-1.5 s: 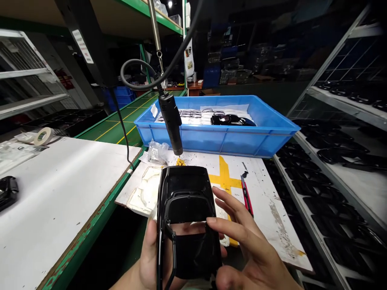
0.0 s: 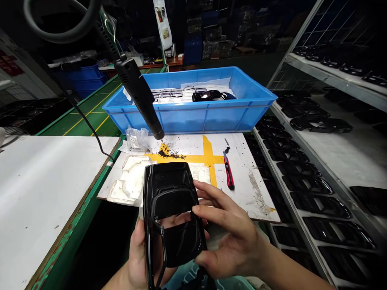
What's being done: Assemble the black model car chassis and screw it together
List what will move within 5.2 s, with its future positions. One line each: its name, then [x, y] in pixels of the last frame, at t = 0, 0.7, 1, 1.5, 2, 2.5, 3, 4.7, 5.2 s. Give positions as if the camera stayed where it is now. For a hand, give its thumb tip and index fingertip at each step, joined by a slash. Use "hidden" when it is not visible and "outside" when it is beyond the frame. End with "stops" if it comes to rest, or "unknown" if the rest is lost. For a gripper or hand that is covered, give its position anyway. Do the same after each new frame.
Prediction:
black model car body shell: [174, 226] [176, 248] [178, 252] [182, 250] [175, 240] [180, 203] [164, 180] hidden [158, 180]
black-framed clear window piece: hidden hidden hidden hidden hidden hidden hidden [159, 85] [171, 186]
left hand: [145, 214]/[189, 208] [152, 212]/[210, 230] [156, 209]/[210, 242] [158, 214]/[205, 244] [149, 215]/[190, 229] [93, 175]/[151, 180] [143, 192]/[141, 160] unknown
right hand: [196, 263]/[200, 209] [212, 244]/[202, 255] [215, 241]/[203, 259] [214, 244]/[208, 260] [227, 219]/[210, 172] [228, 222]/[230, 196] [197, 188]/[186, 178] [151, 88]/[154, 86] [200, 197]/[189, 188]

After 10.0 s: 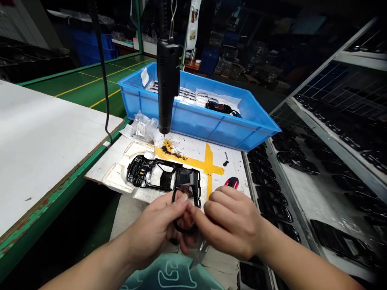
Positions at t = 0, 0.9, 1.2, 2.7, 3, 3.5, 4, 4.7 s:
black-framed clear window piece: [184, 211] [183, 205] [182, 203] [179, 200] [181, 202] stops
red utility knife: [219, 211] [206, 199] [207, 219] [204, 198] [205, 200] [207, 206] [208, 215] [220, 215]
left hand: [187, 197]/[190, 218] [182, 190]/[185, 218] [181, 191]/[184, 218] [184, 190]/[187, 200] [187, 192]/[185, 193] [188, 193]/[183, 197] [188, 194]/[183, 200] [183, 191]/[179, 204]
right hand: [200, 220]/[197, 211] [193, 255]/[205, 208] [189, 248]/[210, 220] [180, 251]/[206, 207] [181, 246]/[207, 207] [181, 244]/[212, 213] [181, 248]/[211, 218] [183, 237]/[208, 222]

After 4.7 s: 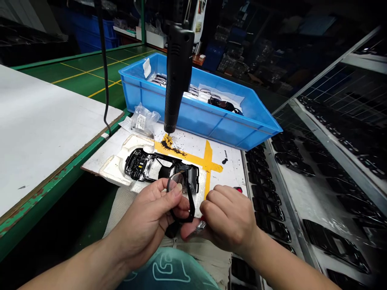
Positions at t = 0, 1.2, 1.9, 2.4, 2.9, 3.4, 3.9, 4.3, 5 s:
black-framed clear window piece: [181, 197] [182, 219] [184, 219] [183, 218] [181, 213] [164, 213] [174, 204] [169, 202] [177, 217]
red utility knife: [220, 209] [207, 192] [207, 198] [207, 207] [204, 217] [233, 188] [229, 247] [231, 234] [233, 218]
left hand: [183, 185]/[178, 198] [198, 240]/[197, 192] [201, 231]/[196, 192] [198, 233]/[197, 192] [194, 225]/[190, 189] [162, 223]/[194, 192] [176, 216]/[185, 180] [174, 220]/[175, 177] [184, 221]/[194, 204]
right hand: [182, 230]/[207, 216] [190, 241]/[209, 206] [191, 230]/[210, 211] [186, 234]/[210, 215] [188, 243]/[207, 217] [226, 169]/[225, 171] [181, 241]/[191, 208] [185, 237]/[182, 233] [197, 245]/[204, 196]

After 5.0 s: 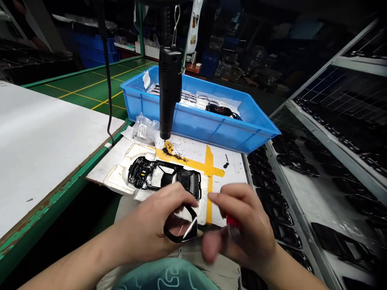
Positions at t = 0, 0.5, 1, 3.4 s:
black-framed clear window piece: [181, 224] [185, 229] [185, 225] [178, 205]
red utility knife: [233, 223] [212, 216] [209, 236] [229, 180]
left hand: [188, 228]/[196, 211] [192, 212]/[200, 205] [188, 209]/[198, 202] [188, 194]/[203, 184]
right hand: [200, 250]/[205, 202] [189, 265]/[211, 220] [191, 253]/[210, 228] [224, 247]/[207, 223]

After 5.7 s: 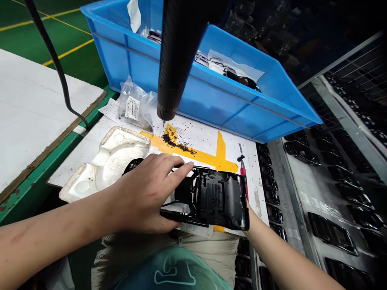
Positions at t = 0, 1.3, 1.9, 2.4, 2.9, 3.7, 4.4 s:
black model car body shell: [190, 195] [191, 195] [195, 198] [196, 199] [194, 198] [186, 201] [184, 201]
white foam tray: [139, 181] [156, 195] stops
left hand: [179, 214]/[193, 167] [136, 175]/[127, 142] [180, 241]/[198, 200] [184, 235]/[198, 197] [182, 233]/[197, 197] [172, 226]/[189, 199] [173, 226]/[186, 200]

